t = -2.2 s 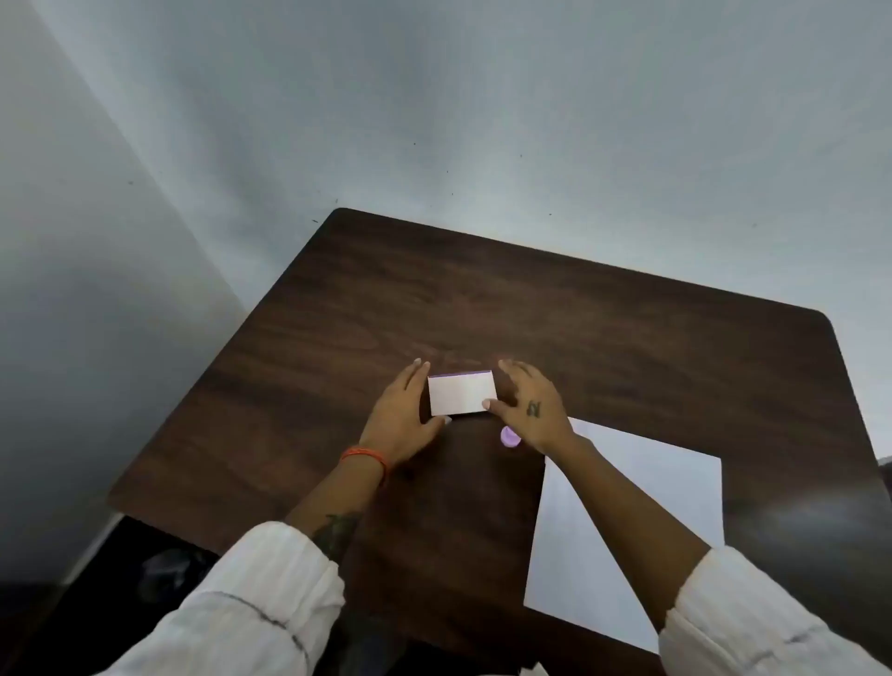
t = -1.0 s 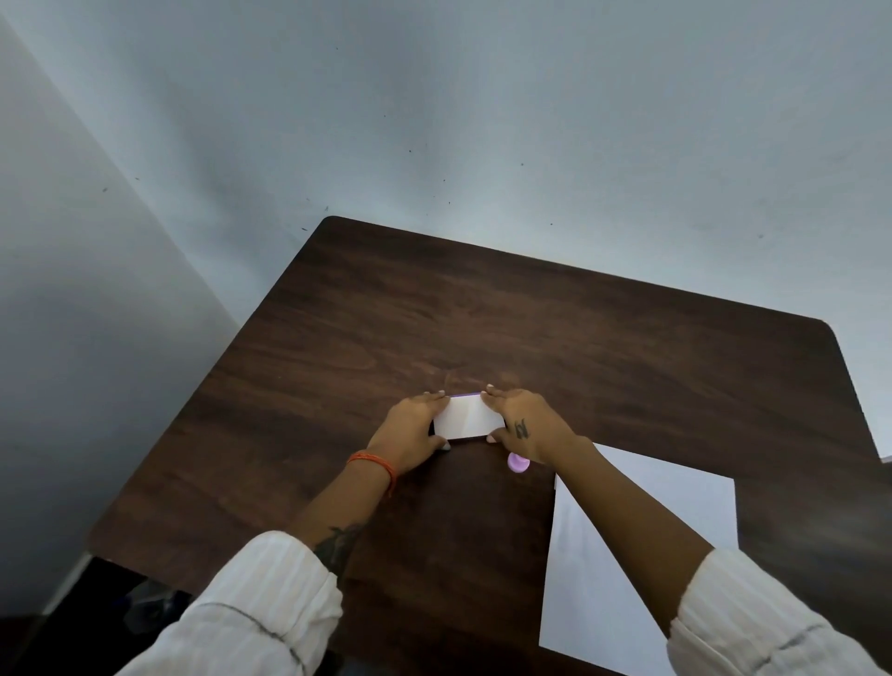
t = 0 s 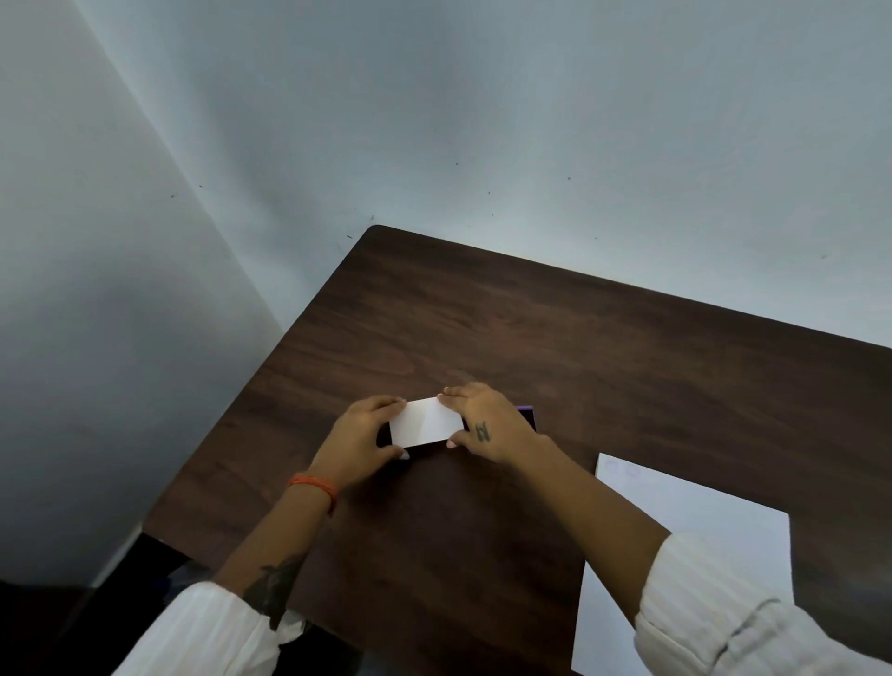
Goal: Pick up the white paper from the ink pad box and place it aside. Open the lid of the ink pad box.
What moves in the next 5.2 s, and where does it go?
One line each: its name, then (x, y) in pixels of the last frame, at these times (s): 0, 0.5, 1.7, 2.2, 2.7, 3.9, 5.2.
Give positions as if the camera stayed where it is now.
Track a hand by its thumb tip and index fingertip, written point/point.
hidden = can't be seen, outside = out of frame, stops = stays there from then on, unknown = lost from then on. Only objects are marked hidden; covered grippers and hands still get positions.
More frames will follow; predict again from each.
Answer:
white ink pad lid: (425, 421) (419, 438) (407, 438) stops
small pink seal stamp: (557, 473) (557, 473) (559, 470) (574, 461) (572, 469) (581, 472) (652, 496)
left hand: (407, 450)/(402, 394) (402, 465)/(397, 410) (554, 484)/(553, 461) (563, 480)/(566, 451) (564, 481)/(566, 454) (564, 488)/(570, 458) (551, 497)/(549, 465)
right hand: (449, 438)/(441, 386) (441, 453)/(433, 405) (549, 465)/(554, 468) (565, 460)/(571, 449) (573, 456)/(579, 451) (570, 464)/(578, 452) (654, 493)/(653, 486)

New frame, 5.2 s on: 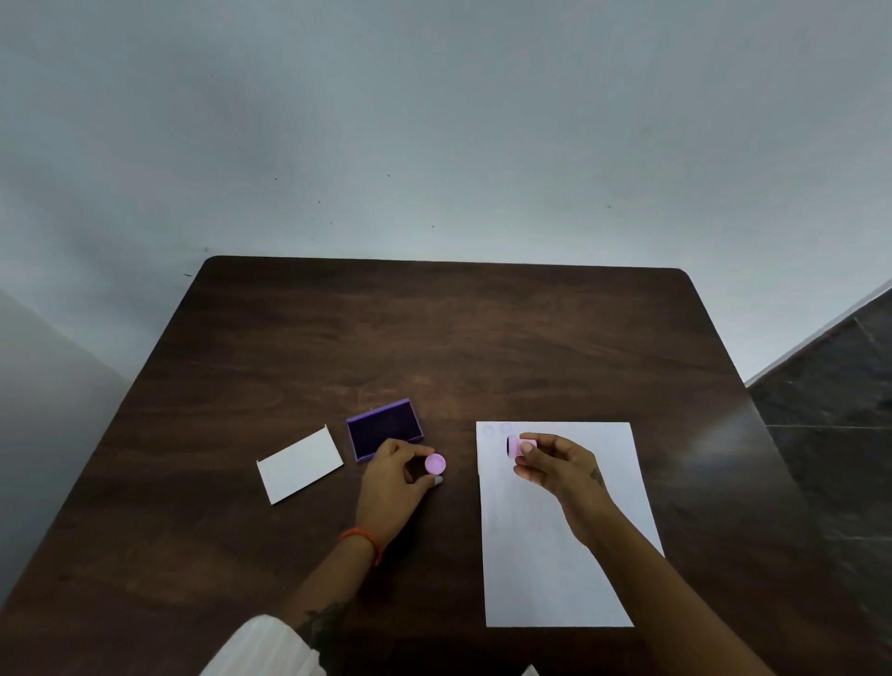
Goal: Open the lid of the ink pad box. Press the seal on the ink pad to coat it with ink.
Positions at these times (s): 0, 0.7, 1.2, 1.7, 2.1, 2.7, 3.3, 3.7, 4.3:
small pink seal stamp: (520, 446) (501, 412) (412, 412) (384, 434) (384, 429) (365, 443) (362, 435) (363, 436) (429, 379)
left hand: (441, 478)/(433, 448) (448, 447)/(417, 393) (388, 453)/(345, 396) (381, 448)/(346, 397) (381, 451)/(347, 403) (373, 450)/(347, 406) (377, 452)/(349, 411) (376, 451)/(350, 408) (392, 446)/(358, 391)
right hand: (520, 443)/(519, 437) (499, 406)/(500, 402) (410, 410)/(413, 394) (383, 434)/(378, 422) (384, 426)/(381, 424) (375, 448)/(359, 425) (369, 446)/(359, 414) (371, 451)/(358, 415) (432, 382)/(423, 374)

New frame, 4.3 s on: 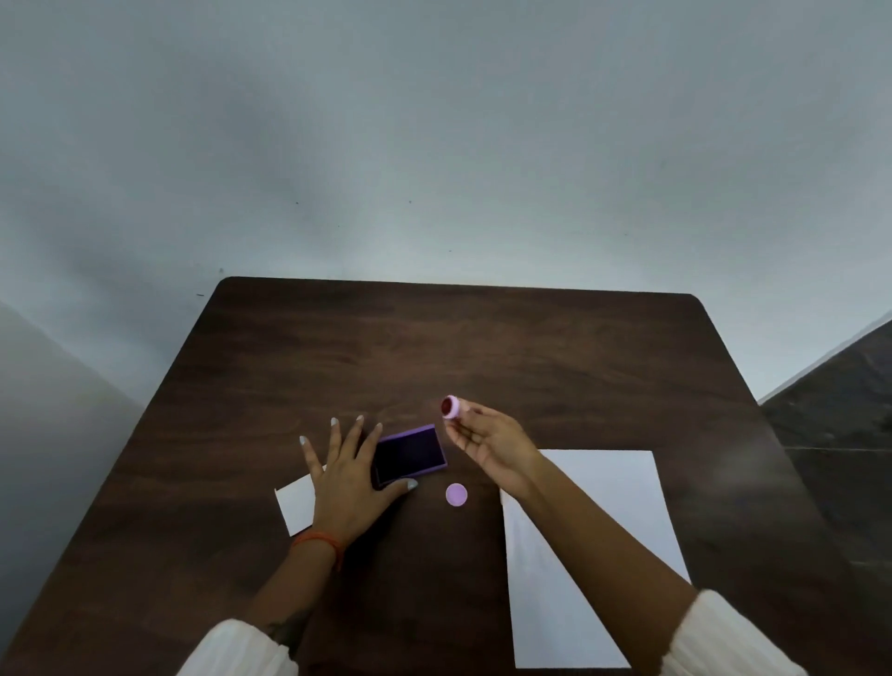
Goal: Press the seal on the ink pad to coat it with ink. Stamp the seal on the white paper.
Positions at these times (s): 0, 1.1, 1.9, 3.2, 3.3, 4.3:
small pink seal stamp: (453, 407) (566, 448) (542, 455) (584, 447) (575, 462) (497, 492)
left hand: (413, 475)/(378, 417) (529, 503)/(509, 437) (529, 502)/(508, 437) (511, 482)/(487, 417) (489, 487)/(462, 425) (466, 505)/(456, 478)
right hand: (457, 411)/(447, 402) (560, 443)/(565, 443) (539, 457)/(542, 443) (588, 446)/(579, 444) (579, 462)/(566, 460) (500, 492)/(493, 484)

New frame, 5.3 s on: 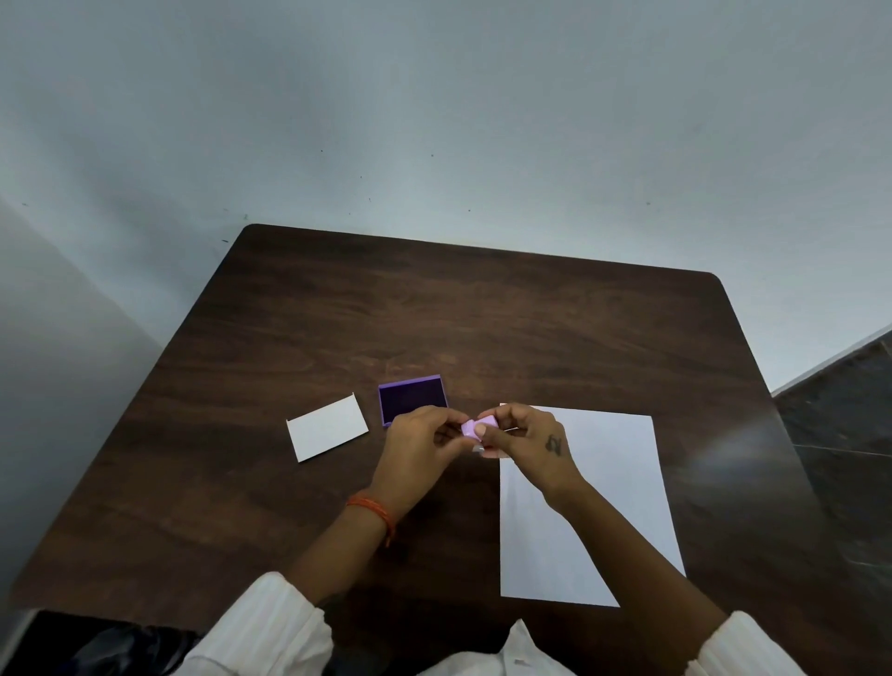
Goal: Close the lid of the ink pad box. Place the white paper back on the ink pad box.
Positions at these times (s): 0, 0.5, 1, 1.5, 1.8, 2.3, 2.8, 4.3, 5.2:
white ink pad lid: (328, 428) (328, 428) (328, 428) (328, 428) (328, 428) (328, 428) (328, 428) (414, 397) (418, 402)
small pink seal stamp: (485, 425) (484, 428) (484, 429) (485, 432) (481, 422) (470, 433) hidden (470, 438) (470, 438)
left hand: (475, 434)/(468, 413) (475, 440)/(467, 414) (475, 442)/(469, 418) (475, 440)/(468, 422) (464, 448)/(454, 408) (447, 454)/(443, 416) (391, 423)/(370, 377) (401, 413)/(384, 367) (406, 416)/(390, 371)
right hand: (472, 421)/(477, 418) (478, 426)/(480, 419) (475, 427)/(480, 423) (466, 435)/(476, 421) (466, 431)/(471, 419) (456, 422)/(464, 431) (393, 411)/(416, 354) (434, 411)/(426, 367) (437, 414)/(429, 371)

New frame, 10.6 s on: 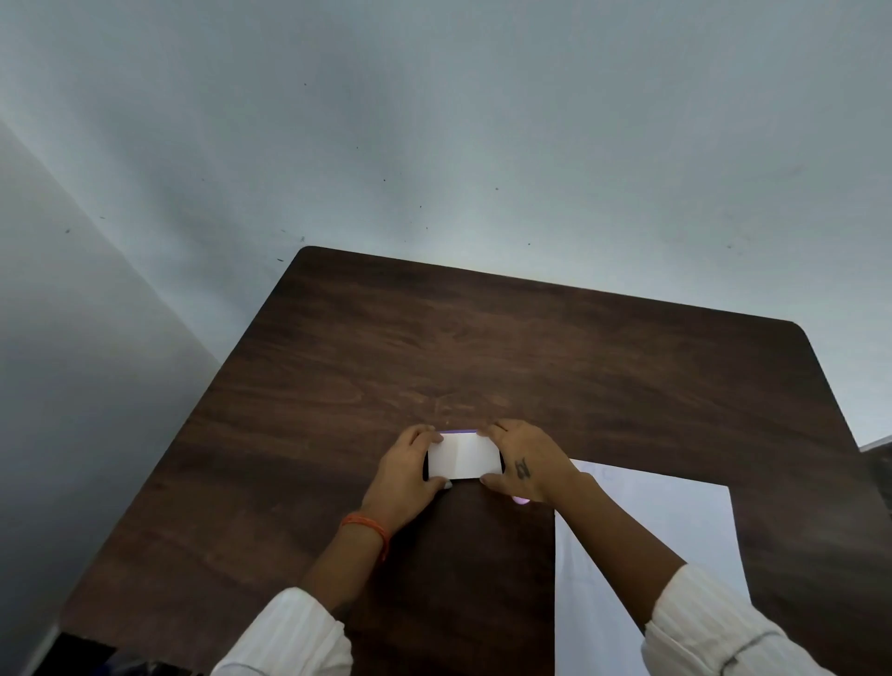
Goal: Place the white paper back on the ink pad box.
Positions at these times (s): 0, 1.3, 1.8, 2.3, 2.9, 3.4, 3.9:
left hand: (449, 479)/(438, 430) (444, 482)/(434, 430) (444, 482)/(432, 424) (448, 481)/(433, 423) (446, 481)/(428, 424) (444, 473)/(432, 426) (440, 467)/(430, 412)

